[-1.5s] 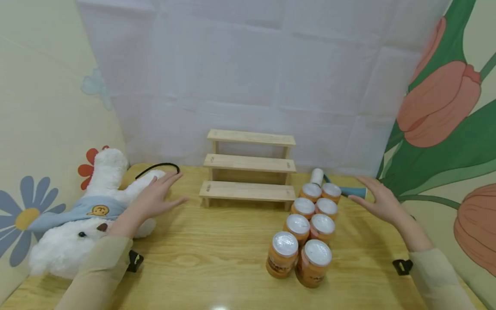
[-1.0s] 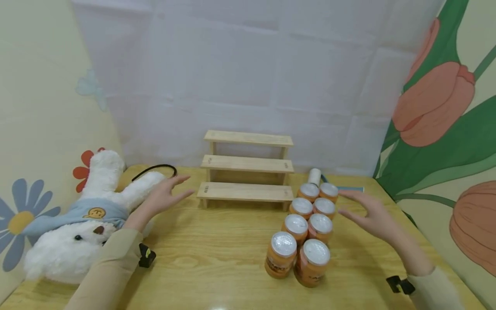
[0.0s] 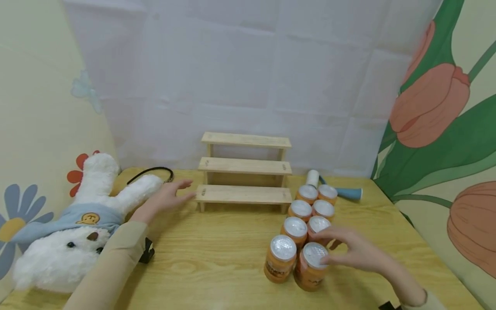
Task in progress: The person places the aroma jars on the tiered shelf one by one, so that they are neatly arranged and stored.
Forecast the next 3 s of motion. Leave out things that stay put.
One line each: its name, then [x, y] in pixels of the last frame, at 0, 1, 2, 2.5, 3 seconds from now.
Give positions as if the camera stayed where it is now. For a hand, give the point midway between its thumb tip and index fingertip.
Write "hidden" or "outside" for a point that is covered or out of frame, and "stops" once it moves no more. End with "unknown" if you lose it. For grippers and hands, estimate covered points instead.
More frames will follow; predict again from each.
orange aroma jar with silver lid: [312, 266] [313, 264] [311, 265] [321, 258] [323, 227]
right hand: [300, 246] [296, 252] [294, 252] [304, 248] [308, 214]

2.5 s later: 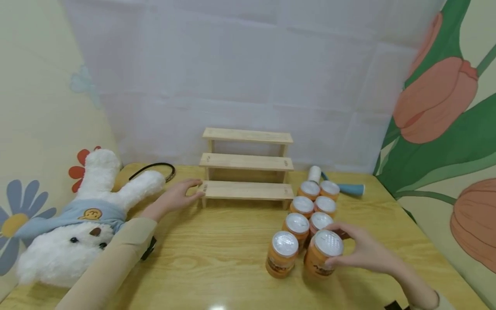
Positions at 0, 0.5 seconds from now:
orange aroma jar with silver lid: [323, 254] [326, 224]
right hand: [306, 244] [309, 210]

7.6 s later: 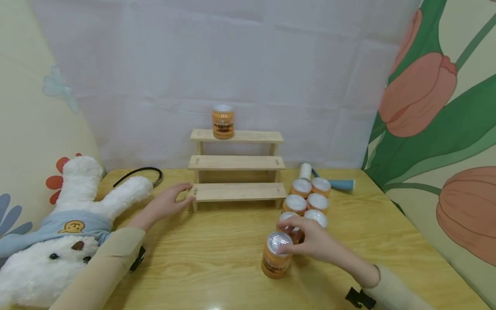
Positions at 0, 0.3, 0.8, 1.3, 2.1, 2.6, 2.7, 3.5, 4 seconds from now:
orange aroma jar with silver lid: [277, 255] [274, 255] [263, 249] [262, 250] [260, 250] [264, 227] [265, 222] [266, 172] [265, 148]
right hand: [261, 237] [258, 242] [245, 238] [244, 239] [241, 240] [245, 215] [246, 209] [247, 160] [246, 136]

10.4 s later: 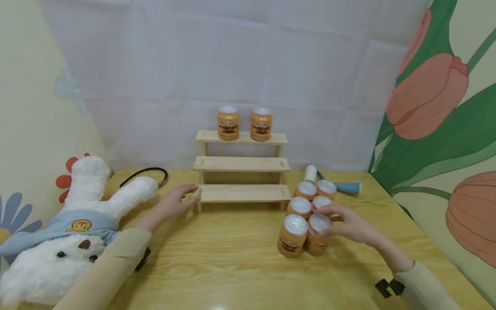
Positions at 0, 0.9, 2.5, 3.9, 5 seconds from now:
orange aroma jar with silver lid: [317, 234] [318, 235] [329, 227] [278, 181] [243, 160]
right hand: [300, 220] [302, 225] [312, 213] [263, 170] [229, 149]

